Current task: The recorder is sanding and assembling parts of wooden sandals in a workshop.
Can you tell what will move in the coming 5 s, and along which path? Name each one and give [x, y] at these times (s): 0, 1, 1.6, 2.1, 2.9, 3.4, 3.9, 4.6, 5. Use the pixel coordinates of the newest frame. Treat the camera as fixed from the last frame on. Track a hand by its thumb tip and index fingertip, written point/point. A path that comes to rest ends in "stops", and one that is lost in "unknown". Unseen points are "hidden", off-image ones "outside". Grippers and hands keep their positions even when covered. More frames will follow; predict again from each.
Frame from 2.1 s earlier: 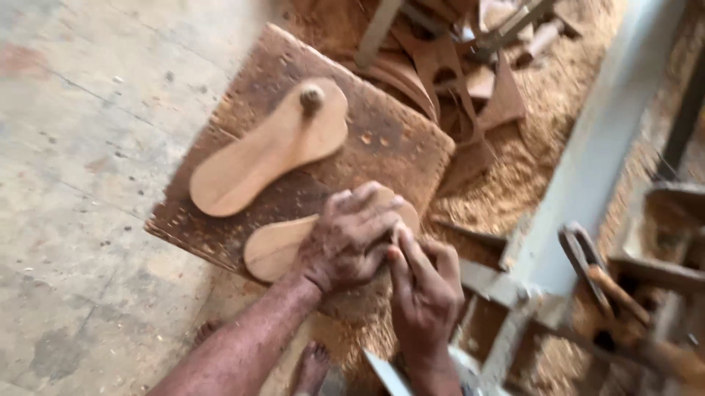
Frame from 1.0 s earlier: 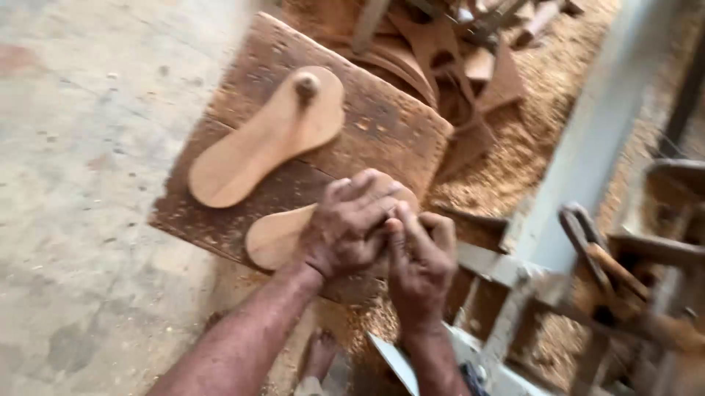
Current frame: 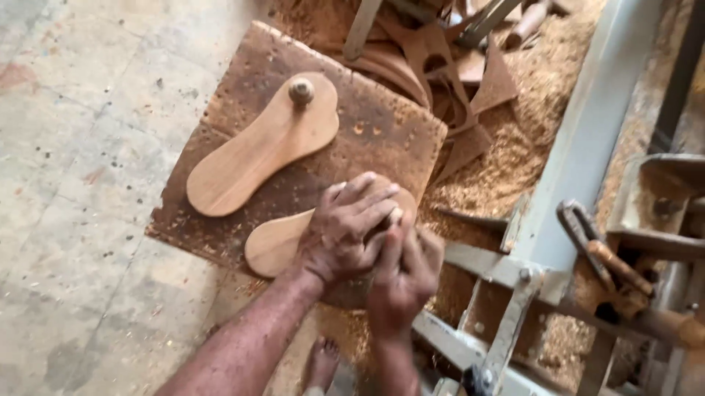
wooden sandal with toe knob: [328, 229] [320, 227] [320, 237] [320, 229] [318, 229] [315, 229] [313, 229] [322, 231] [323, 233]
strip of brown sandpaper: [397, 221] [398, 210] [403, 241] [403, 225] [402, 221] [398, 228] [399, 220] [409, 214] [417, 222]
left hand: [394, 232]/[397, 211] [395, 232]/[393, 202] [384, 229]/[385, 209] [386, 230]/[386, 203] [391, 232]/[391, 207] [384, 228]/[387, 206] [388, 229]/[387, 201] [394, 233]/[389, 202] [387, 229]/[379, 202]
right hand: [391, 237]/[398, 224] [387, 224]/[391, 215] [386, 226]/[394, 225] [390, 215]/[395, 217] [392, 223]/[399, 219] [388, 228]/[394, 225] [391, 222]/[396, 214] [415, 219]/[409, 211] [407, 233]/[411, 224]

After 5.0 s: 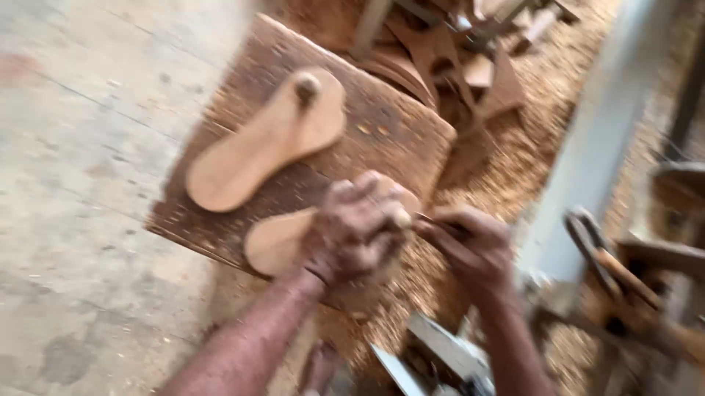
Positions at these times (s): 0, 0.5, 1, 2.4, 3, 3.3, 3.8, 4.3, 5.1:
wooden sandal with toe knob: [331, 229] [315, 234] [319, 222] [321, 218] [334, 224] [342, 227] [343, 232] [341, 227] [320, 212]
strip of brown sandpaper: [427, 219] [418, 225] [405, 213] [414, 210] [453, 210] [442, 213] [437, 217] [429, 219] [408, 198]
left hand: [396, 226]/[388, 198] [400, 223]/[394, 198] [399, 225]/[391, 195] [403, 223]/[396, 201] [404, 222]/[396, 204] [410, 227]/[404, 195] [414, 231]/[405, 214] [403, 221]/[402, 197] [399, 225]/[396, 199]
right hand: [417, 230]/[421, 221] [410, 231]/[419, 221] [403, 223]/[410, 217] [411, 221]/[416, 216] [433, 219]/[436, 216] [432, 213]/[435, 209] [437, 212]/[441, 208] [418, 219]/[425, 215] [401, 209]/[410, 208]

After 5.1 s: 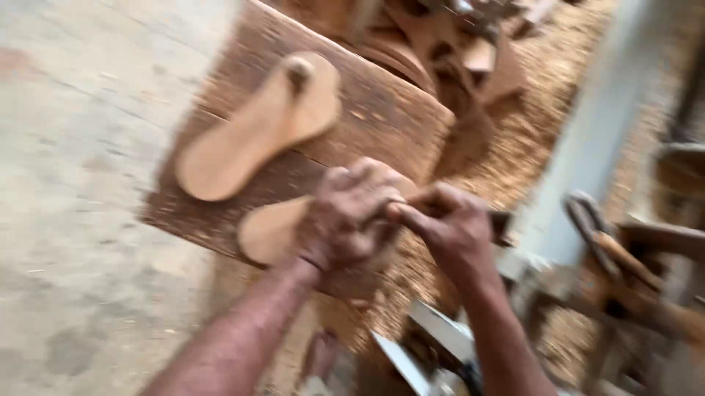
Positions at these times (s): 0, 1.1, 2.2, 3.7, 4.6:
left hand: [404, 228]/[401, 203] [402, 222]/[399, 198] [393, 221]/[392, 198] [395, 224]/[391, 189] [401, 232]/[398, 201]

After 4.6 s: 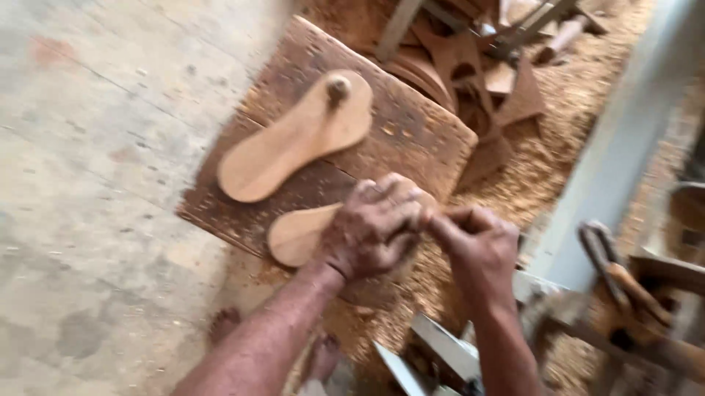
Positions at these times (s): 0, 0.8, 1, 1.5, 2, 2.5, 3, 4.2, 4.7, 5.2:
wooden sandal with toe knob: [350, 224] [344, 231] [341, 229] [358, 235] [358, 238] [355, 239] [356, 233] [368, 235] outside hidden
strip of brown sandpaper: [438, 213] [444, 212] [452, 217] [450, 232] [440, 236] [442, 243] [473, 236] [425, 273] outside hidden
left hand: [418, 239]/[417, 209] [411, 235]/[415, 209] [417, 235]/[414, 216] [423, 237]/[418, 225] [418, 237]/[416, 218] [418, 238]/[410, 219] [418, 253]/[410, 189] [390, 260]/[397, 196] outside/[453, 285] unknown
right hand: [436, 217]/[441, 221] [440, 215]/[444, 220] [443, 223]/[446, 224] [448, 230]/[448, 227] [431, 233]/[435, 231] [435, 241]/[439, 242] [479, 245]/[481, 239] [409, 294]/[425, 282] outside unknown

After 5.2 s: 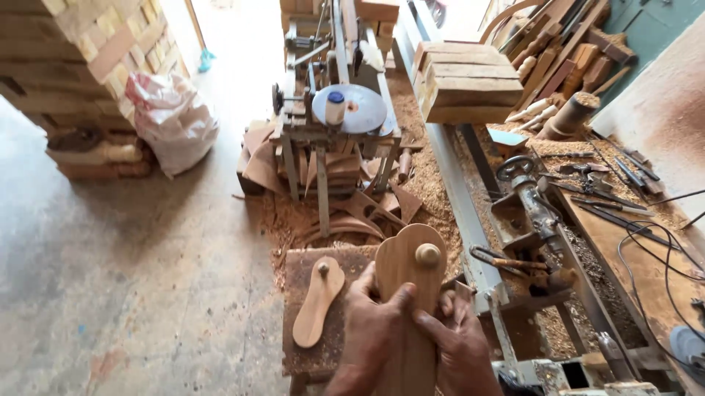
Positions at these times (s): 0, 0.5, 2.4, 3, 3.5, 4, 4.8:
wooden sandal with toe knob: [410, 314] [383, 249] [322, 134] stops
wooden sandal with toe knob: [318, 300] [318, 300] hidden hidden [284, 168] [345, 262] [377, 168]
strip of brown sandpaper: [463, 291] [419, 216] hidden hidden [332, 166] [399, 206] hidden
left hand: [417, 289]/[377, 265] [369, 172]/[369, 171] [319, 128]/[320, 131] [278, 178]/[289, 176] [256, 143]/[297, 152] [341, 218]/[355, 221] [360, 151]/[350, 150]
right hand: [428, 311]/[433, 303] [387, 234]/[401, 230] unknown

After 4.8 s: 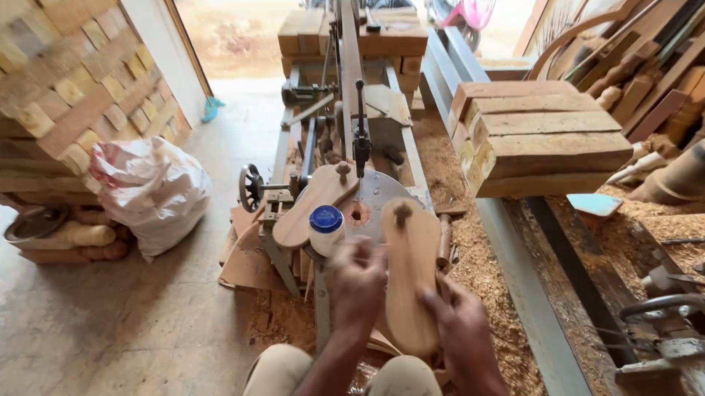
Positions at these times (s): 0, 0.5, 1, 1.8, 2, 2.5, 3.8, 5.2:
wooden sandal with toe knob: [412, 275] [395, 228] [395, 228] [395, 228] [395, 228] [388, 266] [383, 312] [356, 337]
strip of brown sandpaper: hidden hidden hidden hidden hidden [532, 384] [406, 252] [468, 243]
white glue jar with blue lid: [326, 229] [334, 229] outside hidden hidden hidden hidden hidden
left hand: [382, 249]/[365, 241] [364, 279]/[336, 252] unknown
right hand: [418, 286]/[417, 280] [435, 246]/[434, 238] outside outside outside outside/[547, 395] [444, 295]/[400, 250] [448, 258]/[458, 253]

